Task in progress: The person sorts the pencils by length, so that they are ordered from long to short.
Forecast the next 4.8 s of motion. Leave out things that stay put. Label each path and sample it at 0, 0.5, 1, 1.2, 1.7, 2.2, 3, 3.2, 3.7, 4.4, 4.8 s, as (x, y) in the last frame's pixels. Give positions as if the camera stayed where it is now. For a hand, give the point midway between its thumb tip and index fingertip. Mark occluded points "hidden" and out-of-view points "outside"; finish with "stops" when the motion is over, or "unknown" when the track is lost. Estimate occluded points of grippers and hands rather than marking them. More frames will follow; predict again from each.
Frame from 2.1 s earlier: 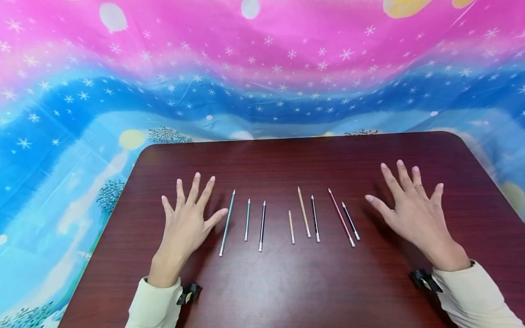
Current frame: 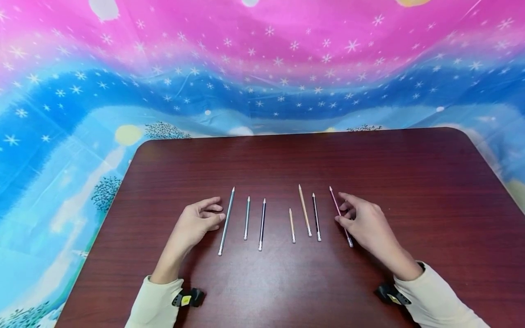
long teal pencil: (226, 221) (226, 221) (226, 222) (226, 221) (225, 221) (224, 220) (221, 216) (221, 214) (218, 200) (218, 167) (221, 163)
pink pencil: (340, 216) (336, 217) (335, 218) (334, 218) (336, 217) (336, 218) (329, 214) (329, 212) (318, 204) (307, 190) (308, 191)
left hand: (225, 208) (231, 212) (233, 213) (233, 212) (230, 212) (227, 213) (223, 209) (223, 207) (222, 192) (220, 160) (224, 155)
right hand: (342, 206) (338, 206) (334, 211) (334, 210) (337, 211) (337, 210) (330, 207) (329, 205) (318, 196) (307, 185) (308, 185)

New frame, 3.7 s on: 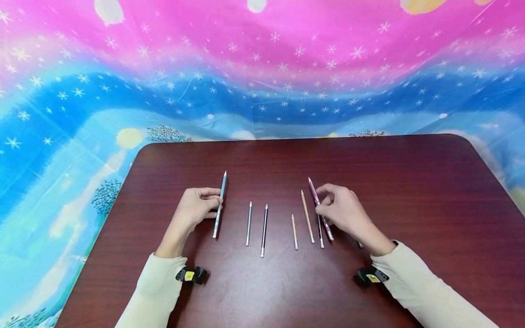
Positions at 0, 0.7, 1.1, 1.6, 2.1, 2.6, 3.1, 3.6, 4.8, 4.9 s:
long teal pencil: (220, 205) (220, 171) (223, 167) stops
pink pencil: (321, 210) (310, 196) (311, 197) (312, 197) (312, 197) (311, 198) stops
left hand: (224, 196) (222, 164) (226, 159) stops
right hand: (321, 202) (310, 190) (311, 191) (312, 192) (312, 193) (311, 193) stops

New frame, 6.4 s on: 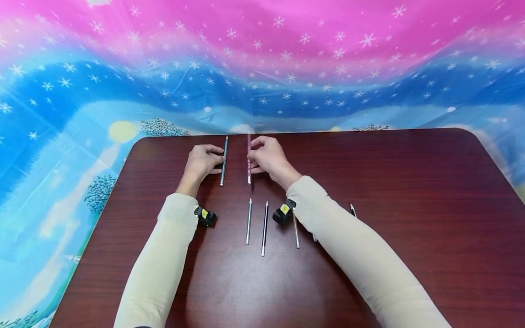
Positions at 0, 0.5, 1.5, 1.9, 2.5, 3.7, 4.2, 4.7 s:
pink pencil: (249, 157) (238, 158) (237, 163) (236, 162) stops
right hand: (251, 150) (239, 152) stops

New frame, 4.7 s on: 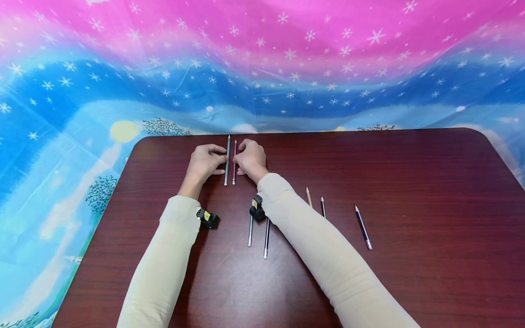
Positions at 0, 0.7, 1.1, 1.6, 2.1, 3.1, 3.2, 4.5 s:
left hand: (229, 153) (230, 153) (230, 153) (230, 153) (230, 153) (225, 152) (225, 153) (262, 203)
right hand: (238, 154) (238, 154) (238, 155) (238, 154) (237, 154) (242, 151) (245, 151) (308, 195)

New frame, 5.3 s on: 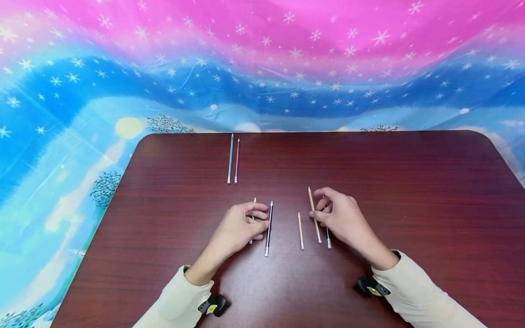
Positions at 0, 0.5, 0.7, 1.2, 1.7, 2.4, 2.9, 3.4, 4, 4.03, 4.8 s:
long yellow pencil: (314, 215) (311, 213) (310, 213) (308, 212) (309, 211) (309, 211) (304, 207) (289, 198) (264, 176) (264, 175) (248, 160)
dark navy patterned pencil: (269, 229) (270, 228) (271, 228) (272, 229) (271, 228) (273, 223) (274, 215) (269, 210) (249, 196) (248, 195) (237, 190)
left hand: (271, 218) (274, 217) (276, 217) (279, 218) (277, 218) (278, 214) (279, 206) (274, 199) (251, 185) (250, 185) (238, 179)
right hand: (315, 206) (313, 207) (311, 207) (310, 206) (314, 205) (311, 206) (306, 202) (295, 192) (269, 170) (268, 169) (252, 153)

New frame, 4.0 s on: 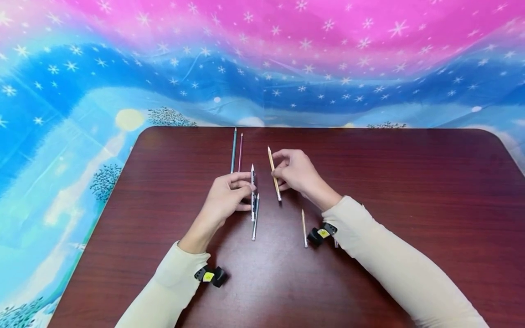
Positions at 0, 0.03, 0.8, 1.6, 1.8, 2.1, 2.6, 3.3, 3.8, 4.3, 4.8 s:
long yellow pencil: (274, 174) (273, 173) (254, 156) (249, 156) stops
dark navy patterned pencil: (253, 193) (252, 192) (241, 186) stops
left hand: (255, 182) (254, 181) (242, 175) stops
right hand: (274, 166) (273, 165) (256, 149) (252, 148) stops

